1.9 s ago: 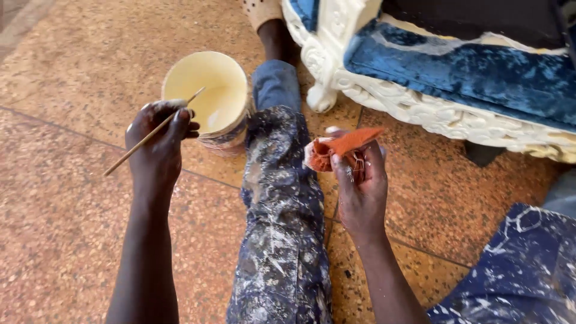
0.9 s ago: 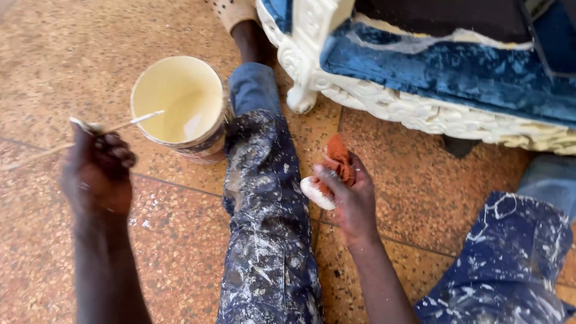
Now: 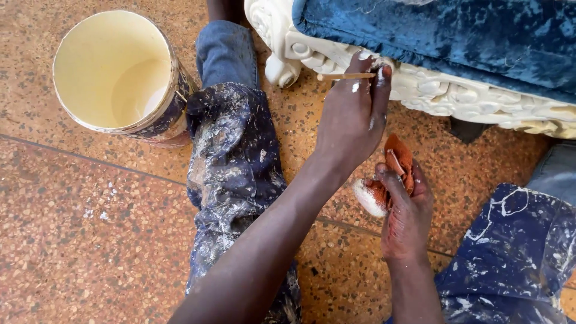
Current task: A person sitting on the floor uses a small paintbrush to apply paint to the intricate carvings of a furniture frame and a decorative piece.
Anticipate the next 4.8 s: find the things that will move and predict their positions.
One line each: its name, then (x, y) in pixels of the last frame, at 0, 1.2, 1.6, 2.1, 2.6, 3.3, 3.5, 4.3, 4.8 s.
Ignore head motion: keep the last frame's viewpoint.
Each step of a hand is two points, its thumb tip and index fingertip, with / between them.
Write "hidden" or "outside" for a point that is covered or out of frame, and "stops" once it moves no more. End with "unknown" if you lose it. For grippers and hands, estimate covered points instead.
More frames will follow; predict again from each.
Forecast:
thin wooden paintbrush: (358, 76) (10, 98) (103, 57) outside (265, 109) (364, 105) (367, 105) (362, 114) (355, 104)
orange cloth dabbing pad with round white face: (383, 182) (312, 160) (212, 172) (235, 178) (366, 168) (392, 179) (393, 182) (417, 162) (401, 166)
left hand: (387, 71)/(379, 69) (47, 81)/(64, 82) (119, 75)/(119, 84) outside (282, 101)/(294, 98) (384, 88)/(380, 80) (381, 94)/(380, 77) (385, 101)/(385, 91) (382, 93)/(376, 85)
right hand: (384, 173)/(394, 151) (324, 147)/(318, 129) (217, 159)/(216, 146) (239, 163)/(243, 150) (385, 156)/(382, 140) (413, 178)/(404, 165) (415, 177)/(403, 161) (440, 152)/(428, 129) (423, 157)/(410, 144)

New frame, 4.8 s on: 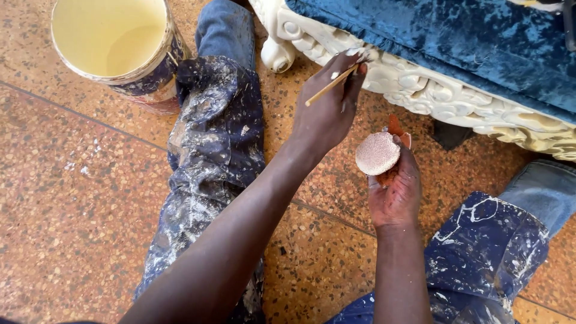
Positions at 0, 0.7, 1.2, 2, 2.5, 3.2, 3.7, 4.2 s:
thin wooden paintbrush: (338, 79) (317, 59) (311, 72) (369, 102) (365, 108) (361, 105) (360, 113) (367, 112)
orange cloth dabbing pad with round white face: (381, 153) (371, 155) (368, 154) (383, 163) (381, 166) (381, 168) (378, 166) (381, 162)
left hand: (363, 70)/(360, 63) (344, 58)/(358, 67) (343, 63)/(347, 55) (350, 93)/(364, 68) (369, 88)/(378, 70) (367, 93)/(368, 79) (374, 94)/(372, 78) (372, 101)/(365, 87)
right hand: (401, 145)/(392, 134) (391, 147)/(382, 137) (384, 135)/(380, 137) (407, 154)/(398, 146) (406, 157)/(397, 147) (403, 158)/(395, 149) (402, 159)/(393, 137) (405, 155)/(390, 139)

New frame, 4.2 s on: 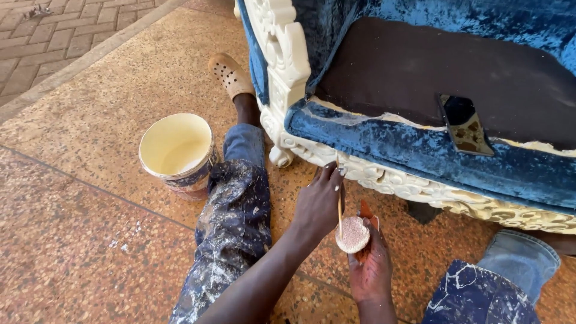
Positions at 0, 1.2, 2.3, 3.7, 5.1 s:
thin wooden paintbrush: (339, 193) (119, 148) (159, 173) (273, 157) (280, 169)
orange cloth dabbing pad with round white face: (356, 233) (284, 217) (274, 229) (325, 245) (337, 249)
left hand: (341, 185)/(336, 176) (143, 147)/(149, 149) (161, 169)/(169, 171) (290, 151)/(296, 151) (299, 160)/(306, 155)
right hand: (372, 227)/(363, 215) (294, 210)/(298, 191) (286, 212)/(278, 206) (333, 224)/(328, 218) (347, 231)/(338, 222)

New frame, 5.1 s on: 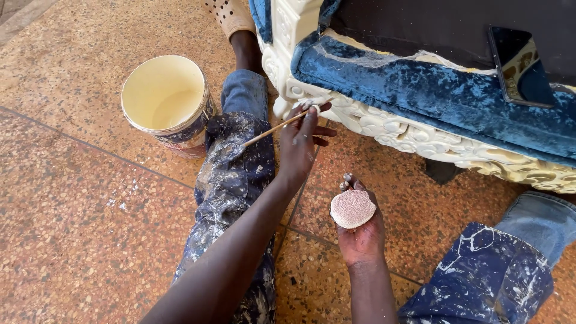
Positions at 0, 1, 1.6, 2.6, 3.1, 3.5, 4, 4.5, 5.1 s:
thin wooden paintbrush: (290, 121) (288, 134) (284, 143) (290, 143) (303, 151) (260, 153) (131, 77) (80, 86) (276, 125)
orange cloth dabbing pad with round white face: (353, 208) (360, 216) (345, 213) (348, 215) (352, 216) (349, 214) (273, 189) (305, 194) (370, 202)
left hand: (312, 110)/(320, 104) (310, 116)/(314, 108) (305, 121)/(323, 115) (301, 123)/(310, 120) (320, 131)/(329, 131) (283, 130)/(299, 123) (156, 85)/(163, 87) (104, 86)/(115, 92) (284, 119)/(298, 118)
right hand: (364, 190)/(354, 180) (378, 198)/(367, 190) (354, 197)/(346, 186) (358, 200)/(349, 189) (363, 201)/(351, 188) (357, 197)/(348, 186) (279, 168)/(269, 158) (313, 174)/(307, 166) (386, 182)/(378, 175)

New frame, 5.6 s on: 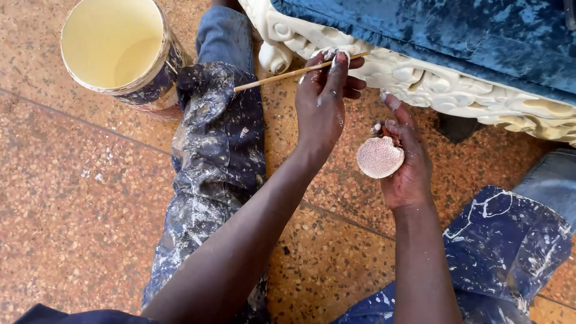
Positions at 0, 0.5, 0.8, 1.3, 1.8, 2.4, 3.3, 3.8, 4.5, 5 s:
thin wooden paintbrush: (301, 71) (321, 85) (354, 95) (347, 100) (359, 110) (348, 105) (338, 102) (311, 119) (224, 110) (224, 111)
orange cloth dabbing pad with round white face: (380, 157) (379, 164) (382, 169) (383, 170) (386, 172) (390, 162) (382, 166) (376, 167) (354, 102) (353, 94)
left hand: (340, 59)/(350, 55) (362, 67)/(361, 63) (386, 77)/(387, 63) (378, 82)/(382, 64) (377, 92)/(379, 65) (366, 85)/(366, 54) (356, 79)/(356, 51) (344, 92)/(349, 72) (253, 84)/(263, 77) (257, 87)/(264, 80)
right hand: (394, 129)/(391, 98) (393, 136)/(386, 110) (390, 142)/(385, 119) (393, 144)/(388, 122) (398, 146)/(393, 120) (404, 135)/(398, 107) (395, 139)/(387, 113) (394, 134)/(388, 111) (372, 60)/(359, 57) (366, 50)/(359, 50)

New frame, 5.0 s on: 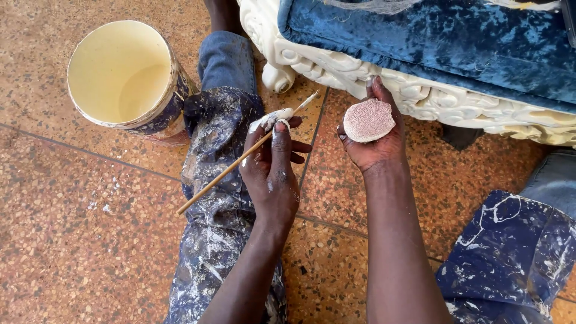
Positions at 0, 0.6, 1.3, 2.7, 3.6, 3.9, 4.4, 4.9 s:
thin wooden paintbrush: (248, 151) (246, 151) (242, 147) (296, 156) (361, 160) (361, 165) (403, 139) (205, 123)
orange cloth dabbing pad with round white face: (368, 121) (366, 117) (355, 148) (348, 189) (398, 216) (399, 215) (403, 220) (363, 214)
left hand: (282, 126)/(286, 117) (280, 126)/(285, 119) (273, 126)/(280, 118) (326, 129)/(328, 123) (400, 120)/(393, 101) (388, 139)/(387, 122) (426, 129)/(418, 119) (276, 115)/(287, 132)
right hand: (380, 78)/(372, 78) (384, 74)/(375, 77) (370, 110)/(363, 105) (351, 161)/(350, 146) (414, 180)/(402, 172) (414, 182)/(403, 174) (416, 190)/(410, 182) (372, 174)/(366, 168)

